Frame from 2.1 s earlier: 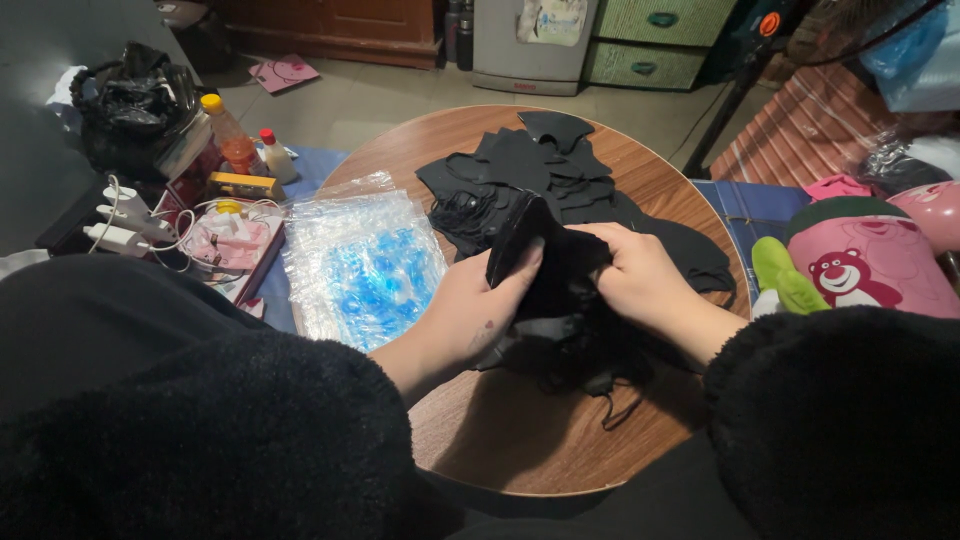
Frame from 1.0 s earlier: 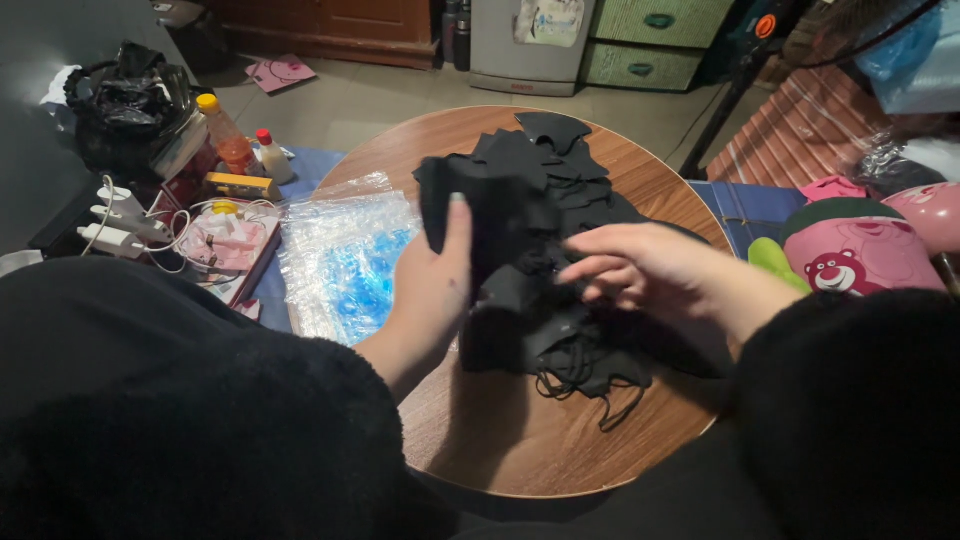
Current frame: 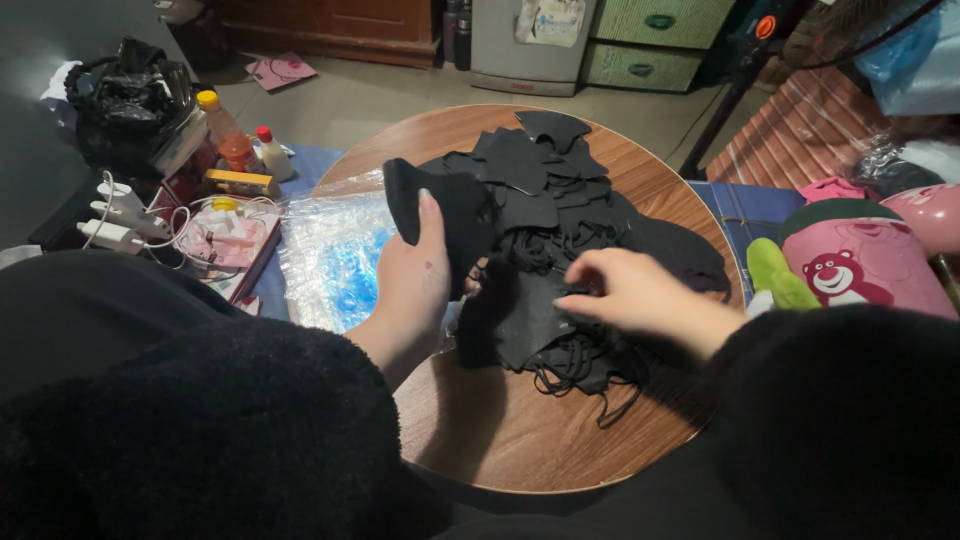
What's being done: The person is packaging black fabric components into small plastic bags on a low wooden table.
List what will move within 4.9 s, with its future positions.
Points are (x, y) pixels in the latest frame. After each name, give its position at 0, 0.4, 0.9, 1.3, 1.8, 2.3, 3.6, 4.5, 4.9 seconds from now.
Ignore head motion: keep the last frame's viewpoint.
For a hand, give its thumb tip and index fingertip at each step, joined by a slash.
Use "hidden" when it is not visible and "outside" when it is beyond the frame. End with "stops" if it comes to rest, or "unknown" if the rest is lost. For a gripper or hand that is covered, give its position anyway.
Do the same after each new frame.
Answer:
stack of black fabric masks: (447, 218) (429, 220) (429, 221) (433, 221) (472, 238) (524, 289) (522, 296) (474, 242) (474, 243)
single black fabric mask: (525, 315) (521, 309) (528, 276) (565, 294) (553, 235) (521, 267) hidden hidden hidden
left hand: (423, 191)/(452, 231) (407, 189)/(430, 230) (401, 185)/(422, 229) (405, 190)/(427, 232) (473, 189)/(483, 236) (543, 236)/(538, 267) (536, 288)/(520, 328) (457, 208)/(467, 260) (461, 208)/(469, 262)
right hand: (564, 309)/(573, 284) (534, 326)/(538, 270) (540, 255)/(551, 240) (586, 273)/(595, 262) (576, 204)/(598, 181) (540, 243)/(542, 210) (507, 267)/(494, 206) (550, 317)/(559, 251) (550, 316)/(569, 242)

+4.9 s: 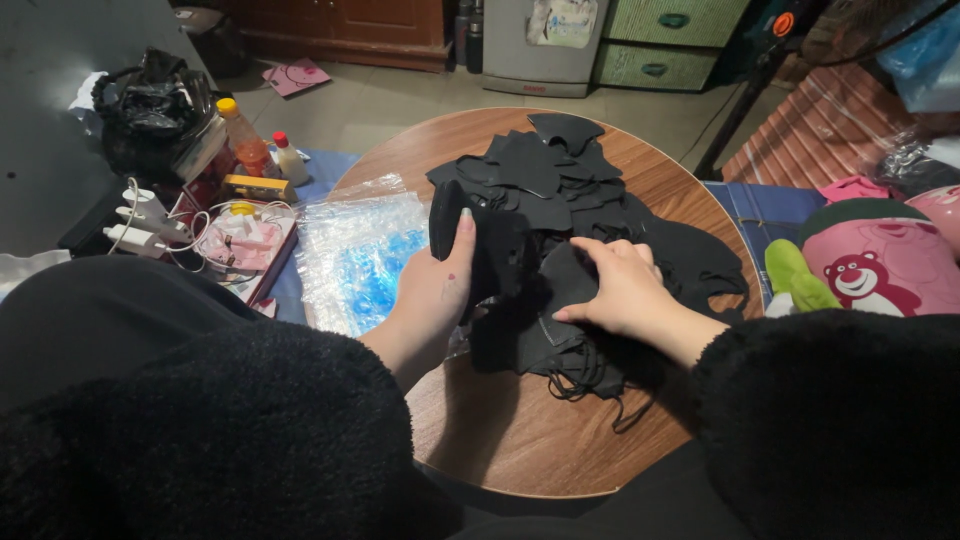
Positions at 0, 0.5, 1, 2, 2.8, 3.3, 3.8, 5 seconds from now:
stack of black fabric masks: (483, 245) (482, 244) (459, 224) (533, 293) (536, 297) (533, 308) (513, 259) (554, 262)
single black fabric mask: (569, 285) (566, 274) (518, 316) (528, 269) hidden hidden hidden hidden
clear plastic bag with blue print: (367, 268) (367, 268) (367, 268) (367, 268) (367, 268) (367, 268) (367, 268) (389, 283)
left hand: (470, 210)/(478, 264) (472, 211)/(482, 268) (452, 195)/(463, 249) (553, 251)/(539, 271) (542, 302)/(529, 312) (549, 292)/(528, 323) (497, 218)/(491, 265) (350, 255)/(315, 264)
right hand: (560, 317)/(579, 243) (567, 299)/(582, 256) (540, 311)/(530, 302) (543, 251)/(546, 221) (511, 268)/(495, 231) (511, 268)/(491, 220) (564, 287)/(559, 252) (575, 228)/(570, 239)

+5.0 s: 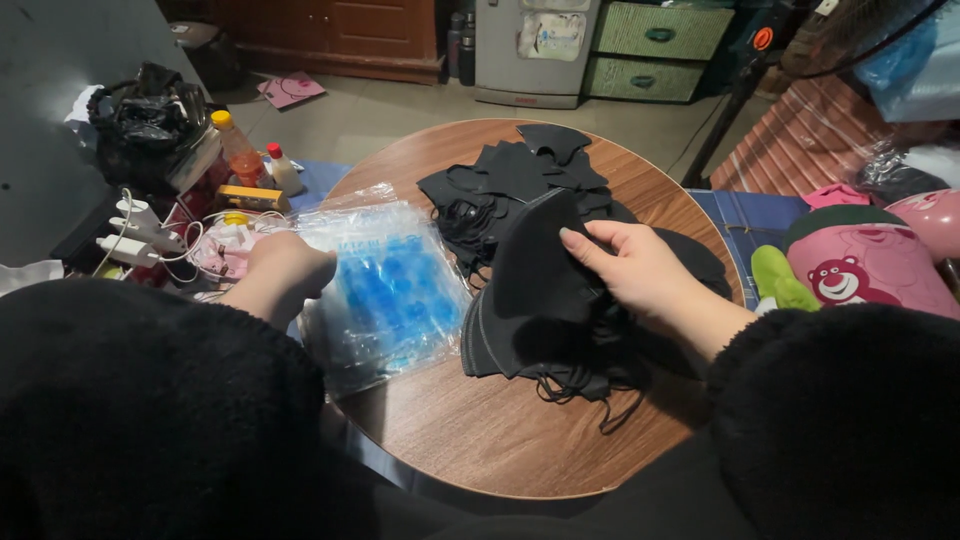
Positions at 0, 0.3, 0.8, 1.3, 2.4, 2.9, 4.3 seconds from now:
stack of black fabric masks: (543, 270) (544, 271) (535, 282) (535, 292) (536, 262) (516, 295) (562, 259)
clear plastic bag with blue print: (382, 293) (383, 289) (371, 199) (462, 253) (461, 196) (528, 240) (500, 206)
left hand: (344, 265)/(310, 275) (345, 253)/(311, 266) (363, 182)/(368, 196) (454, 226)/(446, 215) (401, 166)/(432, 178) (495, 234)/(509, 249) (537, 279)/(551, 230)
right hand: (563, 237)/(558, 247) (561, 242)/(556, 249) (556, 245)/(553, 262) (554, 249)/(553, 270) (571, 247)/(562, 240) (537, 285)/(530, 276) (583, 217)/(570, 229)

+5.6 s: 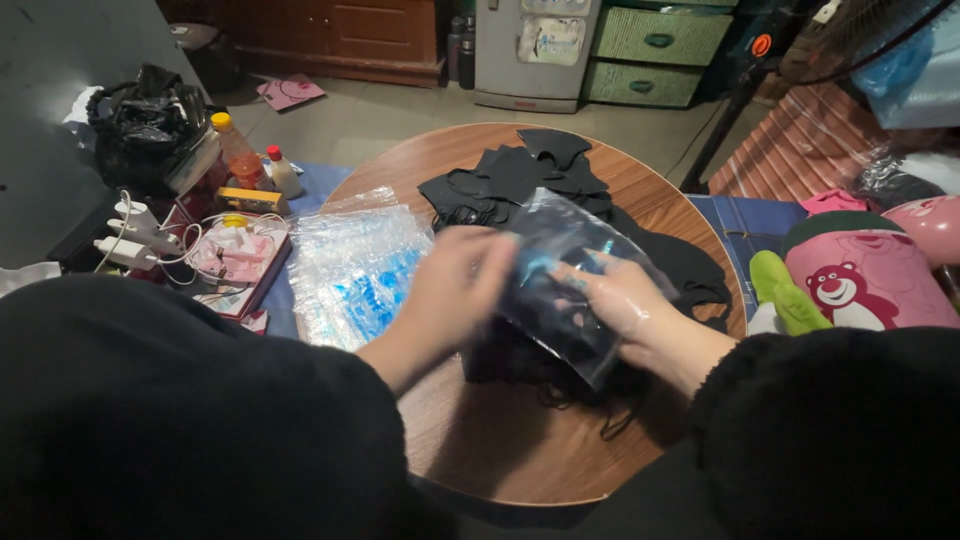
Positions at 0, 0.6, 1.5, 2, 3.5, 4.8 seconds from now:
stack of black fabric masks: (558, 285) (542, 312) (557, 268) (551, 315) (511, 270) (538, 299)
clear plastic bag with blue print: (567, 282) (550, 309) (554, 253) (546, 292) (508, 267) (532, 302)
left hand: (508, 251)/(512, 252) (534, 272)/(502, 318) (514, 260)/(515, 285) (534, 292)/(526, 313) (415, 232)/(437, 247) (456, 219)/(452, 242)
right hand: (553, 271)/(564, 267) (523, 296)/(535, 302) (596, 223)/(586, 226) (561, 249)/(561, 255) (561, 260)/(558, 265) (582, 261)/(575, 260)

